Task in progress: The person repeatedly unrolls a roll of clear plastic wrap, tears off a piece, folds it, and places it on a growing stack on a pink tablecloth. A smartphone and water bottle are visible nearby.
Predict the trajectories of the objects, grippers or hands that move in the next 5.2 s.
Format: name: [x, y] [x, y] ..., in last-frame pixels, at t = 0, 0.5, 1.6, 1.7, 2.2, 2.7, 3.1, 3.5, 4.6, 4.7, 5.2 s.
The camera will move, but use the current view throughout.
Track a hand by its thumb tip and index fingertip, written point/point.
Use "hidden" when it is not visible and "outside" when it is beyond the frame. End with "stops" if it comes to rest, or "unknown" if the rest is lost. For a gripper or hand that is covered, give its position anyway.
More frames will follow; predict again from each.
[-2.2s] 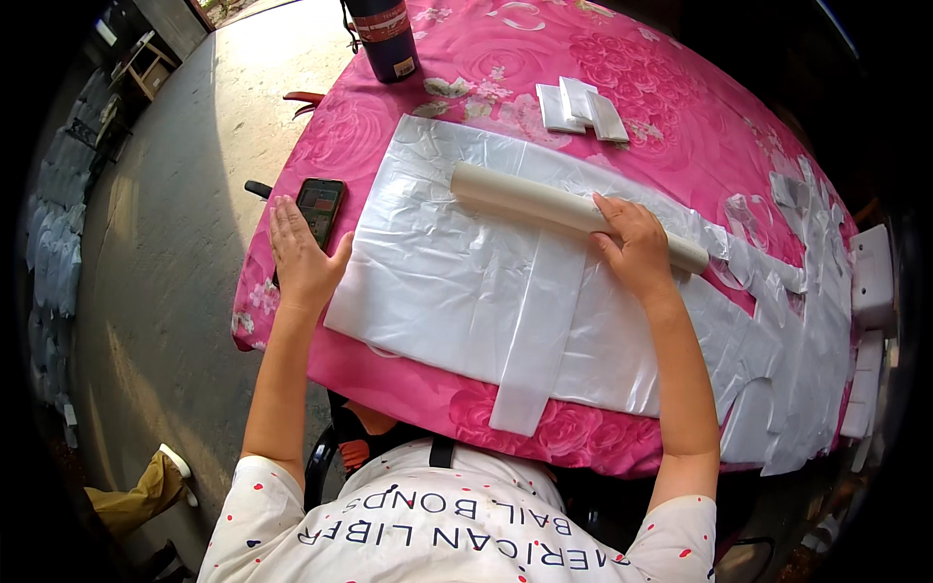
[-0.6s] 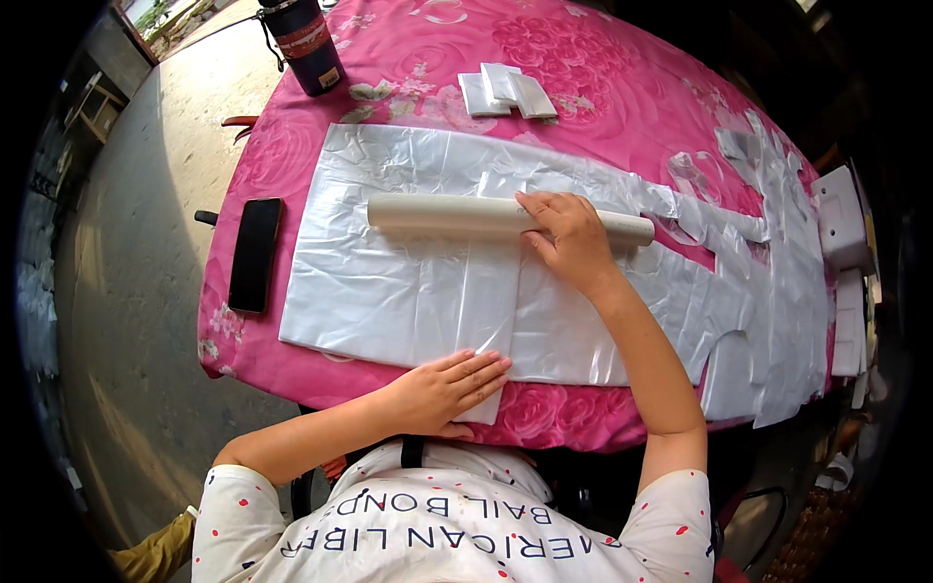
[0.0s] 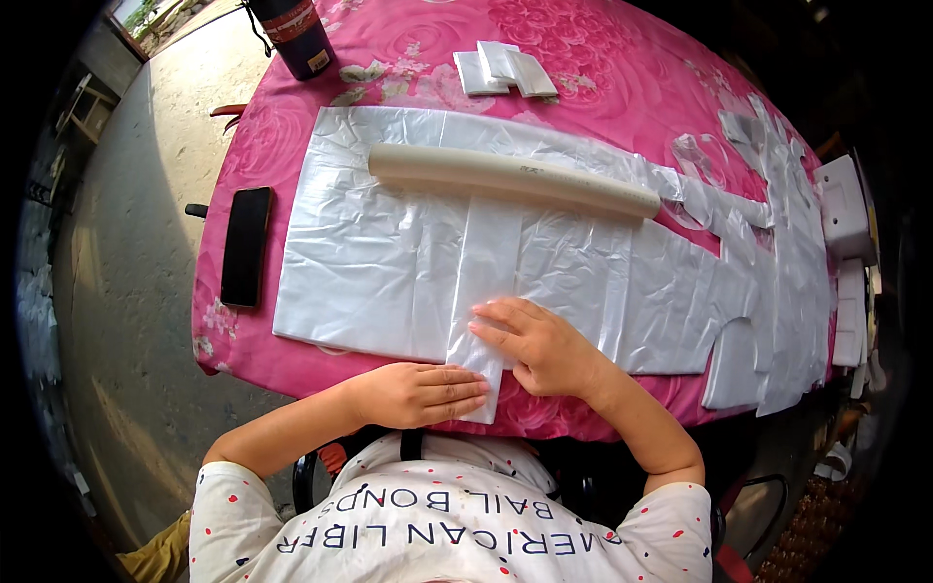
translucent white plastic bag: [483, 303] [483, 311] [497, 255] [499, 255] [492, 315] [486, 272] [492, 277] [497, 282] [376, 416] [378, 414] [512, 92]
left hand: [448, 411]/[482, 396] [448, 355]/[484, 317] [468, 305]/[487, 264] [467, 307]/[489, 269] [457, 352]/[487, 320] [466, 293]/[440, 236] [504, 316]/[501, 247] [523, 328]/[484, 239] [381, 429]/[394, 433] [380, 435]/[388, 440] [386, 354]/[375, 276]
right hand: [513, 350]/[477, 325] [507, 340]/[492, 321] [530, 281]/[506, 252] [530, 280]/[507, 257] [513, 327]/[503, 315] [506, 279]/[513, 296] [506, 277]/[513, 298] [506, 297]/[521, 295] [358, 438]/[333, 379] [367, 435]/[335, 384] [522, 97]/[519, 101]

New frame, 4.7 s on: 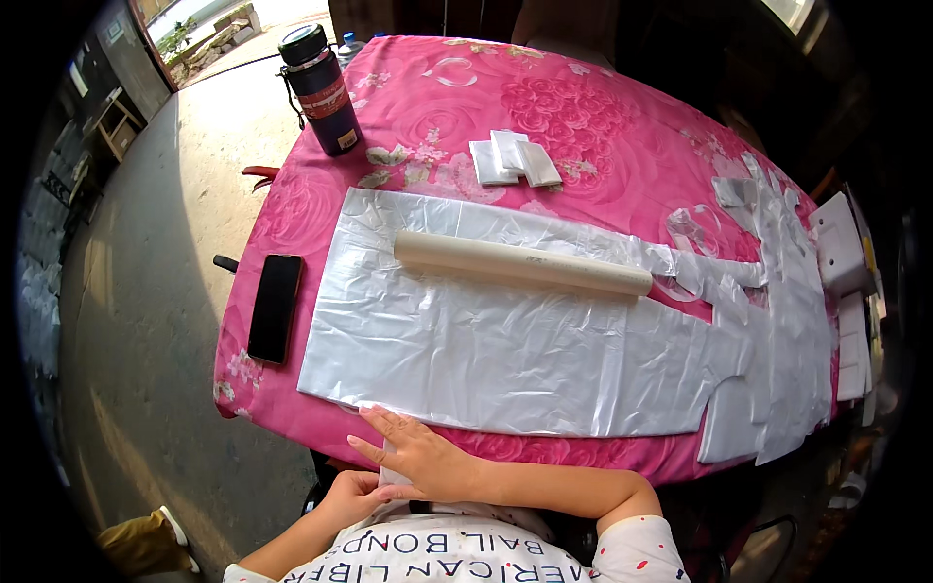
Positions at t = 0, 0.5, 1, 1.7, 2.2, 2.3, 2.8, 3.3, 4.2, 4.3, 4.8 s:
white plastic pipe: [525, 264] [525, 264] [525, 264] [574, 328] [599, 364] stops
translucent white plastic bag: [391, 469] [523, 183] [557, 175] stops
translucent white plastic bag: [507, 328] [507, 328] [507, 328] [507, 328] [550, 317] [548, 317] [575, 334] [552, 340] [550, 339] [553, 338] [537, 331]
left hand: [391, 489]/[398, 494] [406, 416]/[400, 350] [401, 428]/[407, 385] [570, 402]/[581, 339] [593, 450]/[606, 399] [595, 453]/[608, 404] [604, 395]/[598, 365] [546, 375]/[534, 360] [562, 401]/[556, 394] [557, 385]/[553, 387] [536, 374]/[533, 380]
right hand: [380, 487]/[355, 440] [531, 189]/[529, 191] [557, 224]/[560, 199] [608, 396]/[620, 354] [747, 382]/[752, 372] [748, 384]/[749, 379] [598, 422]/[610, 406] [547, 462]/[538, 437] [555, 420]/[561, 406] [602, 413]/[602, 403] [740, 408]/[740, 409]

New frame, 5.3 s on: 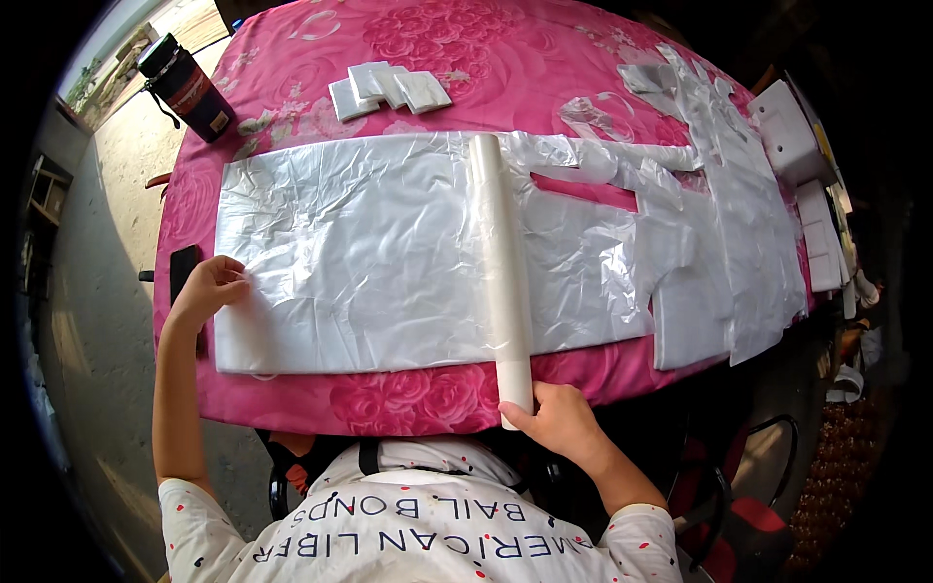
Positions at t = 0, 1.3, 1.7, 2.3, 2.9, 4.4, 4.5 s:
white plastic pipe: [504, 277] [501, 272] [501, 272] [501, 272] [501, 272] [317, 288] [313, 291]
translucent white plastic bag: [408, 255] [423, 237] [371, 209] [352, 236] [384, 247] [292, 272] [290, 275]
left hand: [247, 288]/[243, 273] [489, 305]/[483, 255] [493, 301]/[485, 252] [407, 304]/[422, 271] [392, 243]/[389, 236] [230, 364]/[221, 346] [234, 376]/[224, 356]
right hand: [501, 407]/[520, 400] [638, 90]/[619, 72] [265, 173]/[264, 157] [375, 248]/[375, 149] [498, 206]/[513, 133] [353, 336]/[321, 293] [340, 332]/[307, 288]

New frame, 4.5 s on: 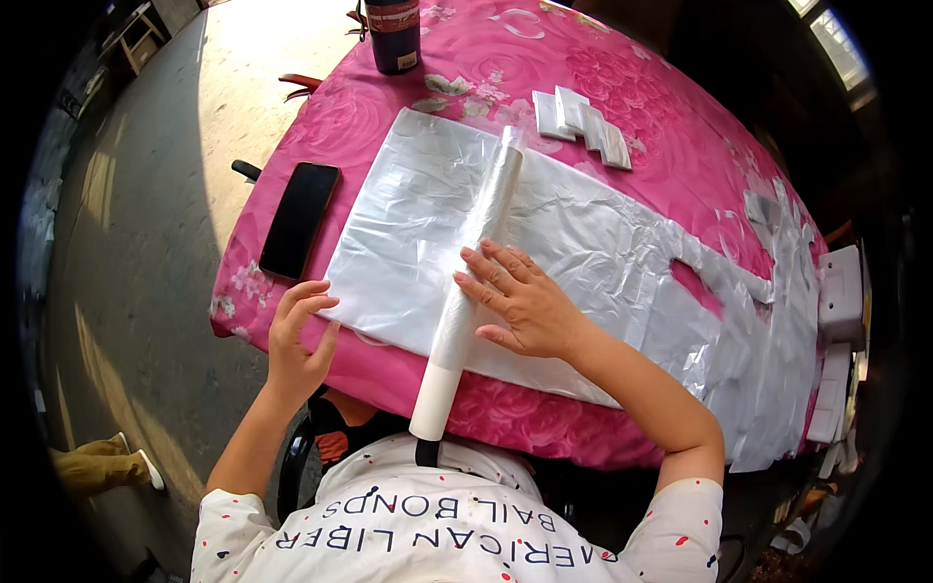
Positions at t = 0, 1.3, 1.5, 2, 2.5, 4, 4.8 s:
white plastic pipe: [469, 280] [537, 250] [536, 255] [530, 274] [457, 362] [477, 418] [502, 315]
translucent white plastic bag: [456, 255] [546, 230] [545, 234] [550, 245] [496, 329] [549, 294] [537, 258]
left hand: [332, 325]/[333, 301] [503, 408]/[500, 382] [501, 412]/[493, 392] [469, 345]/[460, 311] [412, 415]/[415, 423] [403, 422]/[422, 382] [495, 427]/[521, 370]
right hand: [476, 329]/[462, 274] [514, 248]/[504, 219] [515, 255]/[509, 225] [470, 309]/[493, 275] [623, 242]/[619, 235] [630, 216]/[626, 222] [555, 291]/[577, 241]

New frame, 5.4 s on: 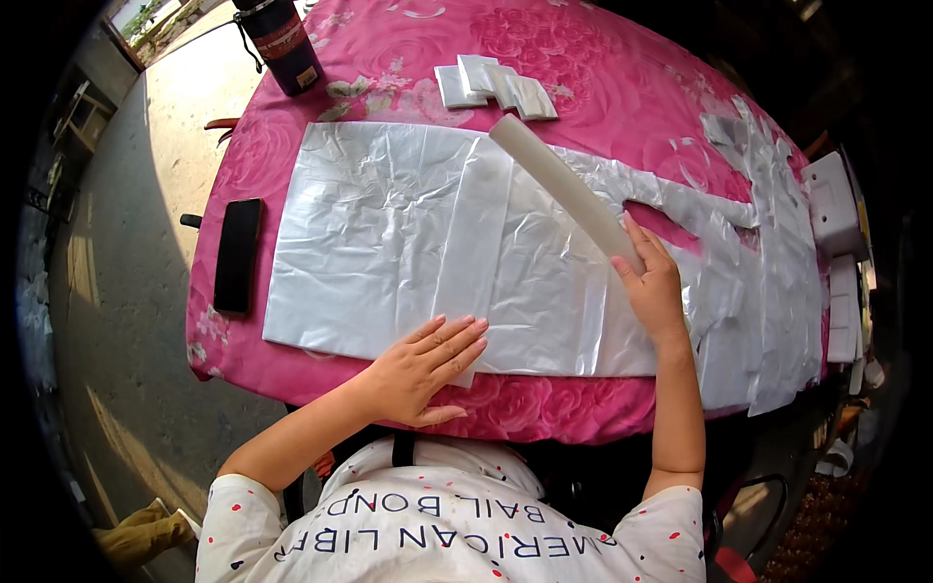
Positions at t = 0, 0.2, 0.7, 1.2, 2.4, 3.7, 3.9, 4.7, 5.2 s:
white plastic pipe: [571, 189] [488, 323] [487, 172] stops
translucent white plastic bag: [472, 255] [478, 263] [474, 280] [473, 307] [481, 249] [478, 313] [480, 313] [469, 279] [476, 280]
left hand: [465, 414]/[483, 340] [467, 418]/[488, 360] [474, 428]/[492, 374] [463, 416]/[473, 405] [451, 295]/[446, 240] [447, 351]/[471, 319] [446, 351]/[471, 324] [445, 301]/[427, 249] [506, 320]/[471, 244]
right hand: [613, 262]/[621, 219] [527, 334]/[510, 299] [518, 183]/[504, 152] [494, 344]/[465, 322] [495, 283]/[498, 293] [499, 335]/[487, 326] [502, 334]/[488, 324] [487, 276]/[509, 301] [492, 278]/[506, 293]

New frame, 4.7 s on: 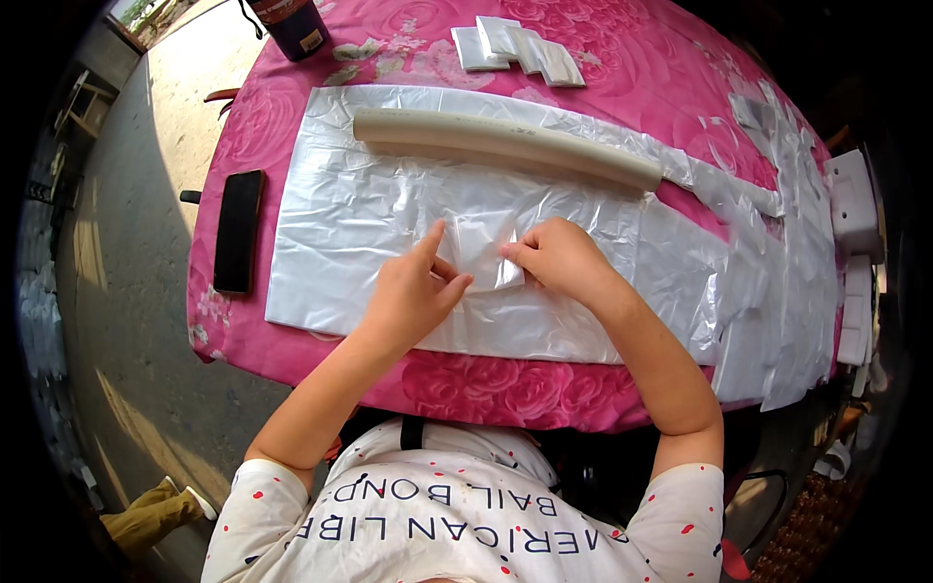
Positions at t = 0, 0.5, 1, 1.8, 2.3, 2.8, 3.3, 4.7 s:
translucent white plastic bag: [488, 254] [495, 256] [475, 259] [389, 390] [378, 413] [407, 357] [559, 77] [560, 67]
translucent white plastic bag: [532, 208] [532, 208] [532, 208] [532, 208] [532, 208] [532, 208] [532, 208] [579, 247]
left hand: [462, 277]/[443, 220] [526, 299]/[491, 217] [518, 300]/[487, 215] [385, 415]/[397, 414] [377, 418]/[390, 423] [385, 403]/[379, 356] [393, 386]/[391, 341] unknown
right hand: [507, 251]/[530, 278] [512, 254]/[527, 270] [543, 271]/[555, 250] [369, 416]/[351, 354] [375, 437]/[346, 392] [431, 348]/[408, 340] [571, 72]/[592, 51] [777, 314]/[785, 312]

